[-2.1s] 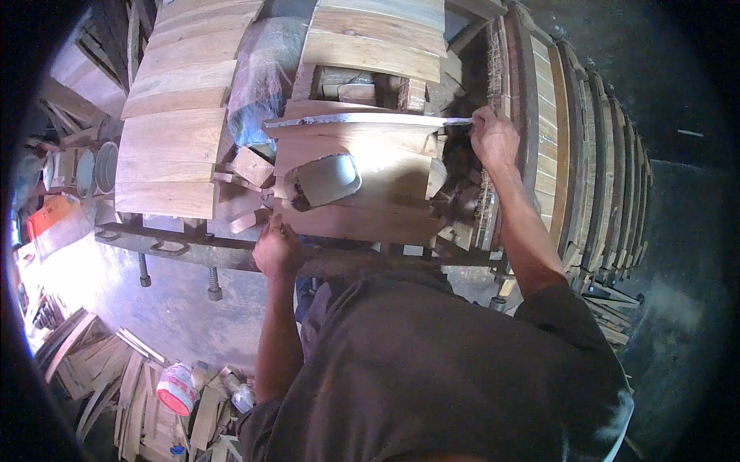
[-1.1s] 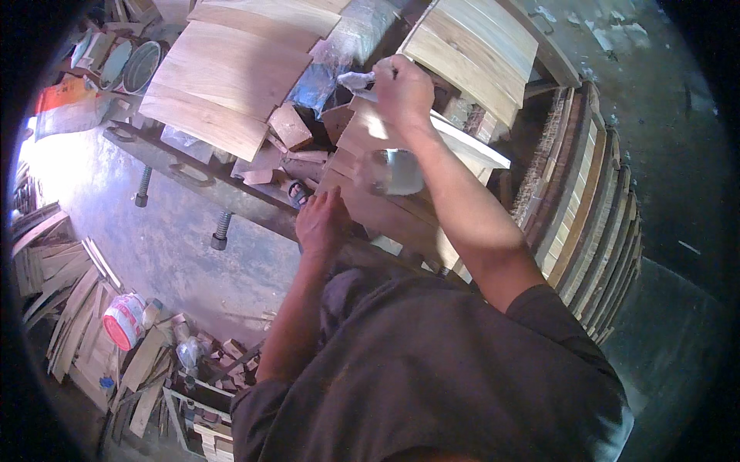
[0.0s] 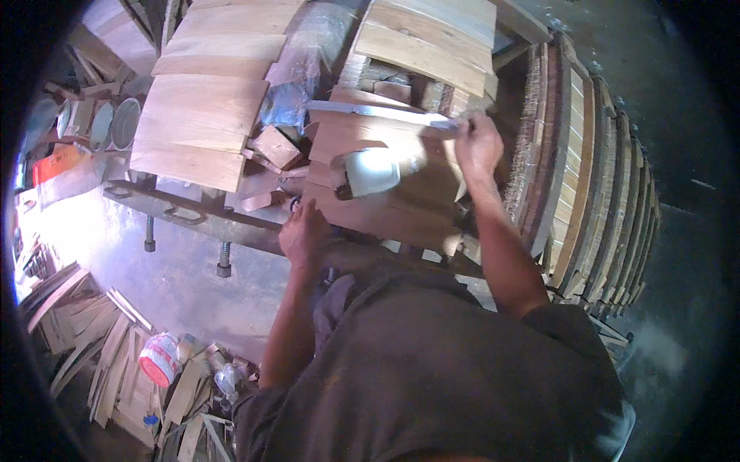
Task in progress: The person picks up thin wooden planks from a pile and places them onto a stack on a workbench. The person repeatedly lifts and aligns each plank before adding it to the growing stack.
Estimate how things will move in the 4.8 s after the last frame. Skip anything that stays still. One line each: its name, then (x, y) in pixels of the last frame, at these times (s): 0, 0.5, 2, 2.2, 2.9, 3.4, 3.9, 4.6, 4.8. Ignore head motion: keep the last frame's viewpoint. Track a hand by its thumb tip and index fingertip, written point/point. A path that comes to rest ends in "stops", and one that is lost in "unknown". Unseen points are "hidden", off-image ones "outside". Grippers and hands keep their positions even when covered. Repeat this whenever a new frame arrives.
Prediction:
cut plastic glue jug: (368, 172) (368, 172) (368, 172) (368, 172) (368, 172) (368, 172) (368, 172) (362, 181) (333, 206)
small glue brush: (445, 124) (348, 104) (380, 218) stops
thin wooden plank: (387, 113) (387, 113) (414, 91) stops
thin wooden plank: (386, 137) (386, 137) (386, 137) (386, 137) (386, 137) (401, 122) (399, 154) (383, 145) (382, 151)
left hand: (315, 214)/(312, 203) (318, 215)/(310, 205) (355, 91)/(346, 76) (348, 94)/(336, 76) (344, 98)/(330, 73) (327, 99)/(318, 80) (320, 144)/(319, 124) (349, 205)/(330, 166) (329, 230)/(307, 197)
right hand: (463, 122)/(466, 121) (374, 94)/(374, 93) (468, 126)/(481, 118) (467, 124)/(481, 116) (472, 127)/(482, 122) (478, 138)/(478, 139) (470, 172)/(476, 160) (461, 170)/(444, 149) (453, 190)/(441, 169)

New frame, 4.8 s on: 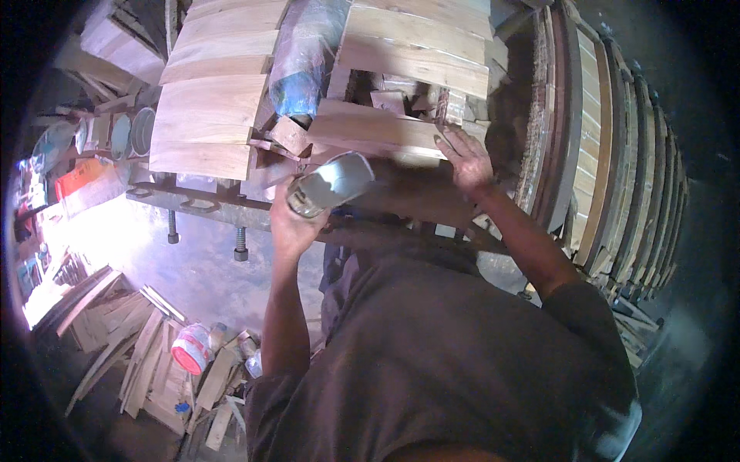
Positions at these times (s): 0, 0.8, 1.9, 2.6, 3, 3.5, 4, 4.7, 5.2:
small glue brush: (390, 195) (390, 195) (390, 195) (379, 190) (396, 205) (415, 186) (354, 108) (470, 141) (480, 144)
thin wooden plank: (384, 127) (393, 125) (393, 125) (395, 124) (393, 122) (399, 124) stops
left hand: (328, 207)/(304, 176) (319, 218)/(288, 182) (324, 132)/(319, 98) (327, 130)/(325, 103) (324, 131)/(322, 104) (329, 128)/(332, 103) (331, 121)/(332, 110) (322, 123)/(327, 97) (325, 122)/(328, 108)
right hand: (458, 160)/(442, 139) (466, 142)/(447, 126) (387, 215)/(384, 189) (377, 184)/(380, 179) (406, 189)/(402, 194) (427, 173)/(421, 176) (353, 98)/(361, 99) (490, 144)/(493, 142) (489, 153)/(493, 149)

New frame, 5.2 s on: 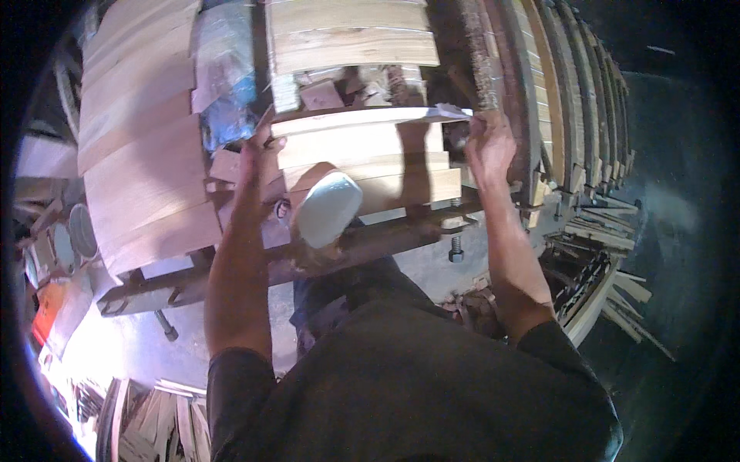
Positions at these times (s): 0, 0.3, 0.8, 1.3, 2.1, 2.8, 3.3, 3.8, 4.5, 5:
small glue brush: (456, 112) (311, 117) (301, 126) (431, 116) (321, 121) (356, 201) hidden hidden hidden hidden
thin wooden plank: (370, 117) (375, 117) (373, 117) (372, 116) (371, 115) (372, 118) (360, 88) stops
left hand: (284, 142)/(280, 125) (281, 140)/(274, 119) (281, 144)/(270, 119) (287, 140)/(280, 121) (274, 152)/(265, 130) (277, 142)/(266, 126) (277, 102)/(271, 103) (292, 108)/(283, 96) (289, 113)/(286, 96) (282, 92)/(267, 83)
right hand: (477, 122)/(481, 117) (324, 127)/(324, 120) (321, 137)/(318, 133) (455, 131)/(456, 126) (338, 132)/(343, 130) (438, 163)/(448, 149) (441, 94)/(444, 97) (431, 94)/(432, 94) (432, 96)/(432, 100) (431, 85)/(442, 73)

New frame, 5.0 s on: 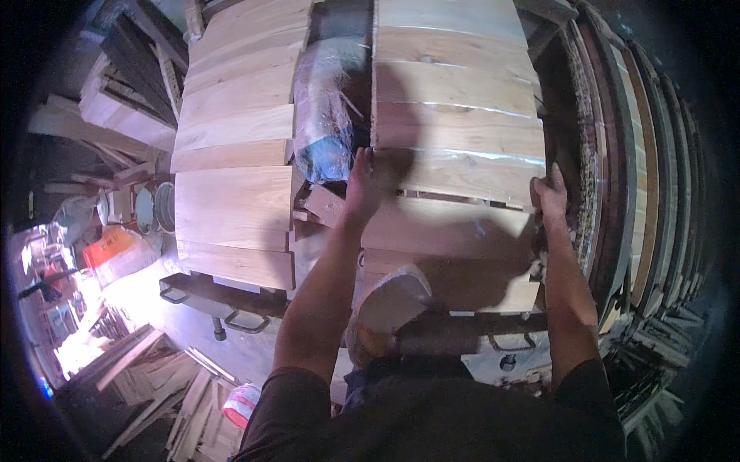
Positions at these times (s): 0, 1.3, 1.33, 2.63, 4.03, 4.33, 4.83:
cut plastic glue jug: (387, 310) (387, 310) (387, 310) (387, 310) (342, 293) (301, 265) (229, 241)
small glue brush: hidden hidden hidden (410, 289) (446, 247) (445, 214) (408, 216)
thin wooden plank: (451, 229) (448, 229) (448, 229) (455, 246) (455, 236) stops
left hand: (380, 166)/(367, 149) (363, 209)/(363, 202) (363, 209)/(363, 201) (363, 232)/(354, 196) (334, 336)/(293, 291) (277, 306)/(219, 258) (225, 266)/(186, 243)
right hand: (533, 181)/(547, 166) (520, 220)/(526, 216) (521, 221)/(527, 216) (437, 315)/(428, 302) (477, 258)/(470, 258) (478, 230)/(473, 230) (426, 225)/(430, 226)

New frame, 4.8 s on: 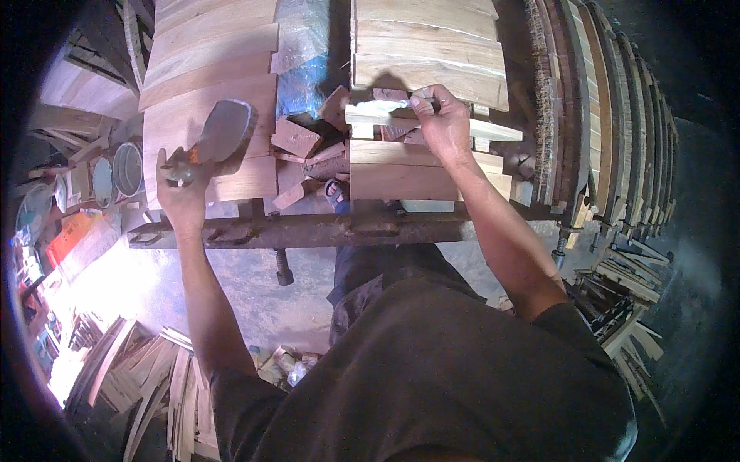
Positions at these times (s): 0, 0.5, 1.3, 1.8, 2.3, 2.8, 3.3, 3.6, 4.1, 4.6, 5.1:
small glue brush: (391, 106) (479, 124) (525, 136) (405, 104) (372, 106) (535, 144) (337, 109) (233, 130) hidden hidden hidden
left hand: (211, 163)/(166, 150) (204, 173)/(162, 168) (253, 208)/(236, 197) (279, 226)/(272, 210) (283, 227)/(279, 212) (278, 227)/(275, 214) (293, 225)/(286, 207) (298, 220)/(287, 201) (363, 132)/(348, 113) (360, 119)/(343, 108) (363, 137)/(338, 111)
right hand: (415, 100)/(418, 103) (501, 126)/(504, 124) (546, 137)/(548, 136) (424, 97)/(430, 99) (400, 103)/(404, 108) (553, 155)/(556, 160) (379, 103)/(374, 102) (260, 126)/(259, 98) (492, 155)/(502, 147) (483, 135)/(488, 136) (486, 130)/(491, 139)

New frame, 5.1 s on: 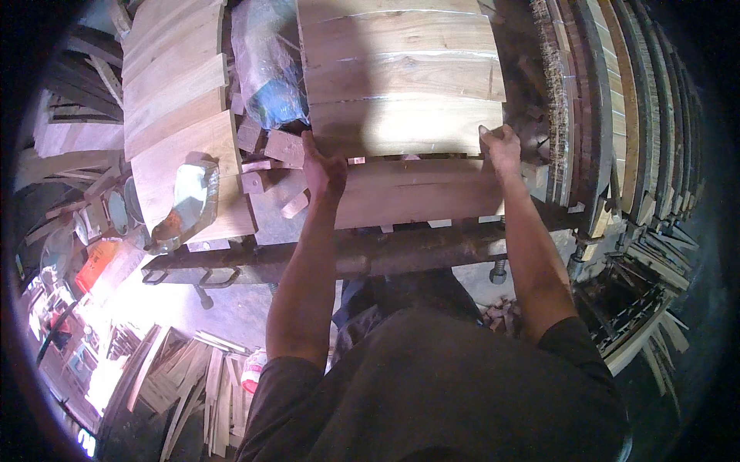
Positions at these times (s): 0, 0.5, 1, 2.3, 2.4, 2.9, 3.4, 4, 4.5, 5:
left hand: (336, 157)/(306, 131) (324, 146)/(312, 128) (326, 202)/(313, 173) (325, 191)/(308, 166) (326, 192)/(312, 166) (321, 191)/(304, 170) (316, 192)/(302, 169) (193, 234)/(157, 254) (192, 223)/(163, 220) (190, 225)/(162, 222)
right hand: (482, 127)/(491, 135) (488, 127)/(490, 129) (502, 175)/(502, 167) (499, 166)/(501, 164) (499, 165)/(501, 162) (499, 171)/(498, 162) (508, 171)/(509, 150) (373, 153)/(366, 131) (201, 185)/(197, 181) (188, 162)/(187, 162)

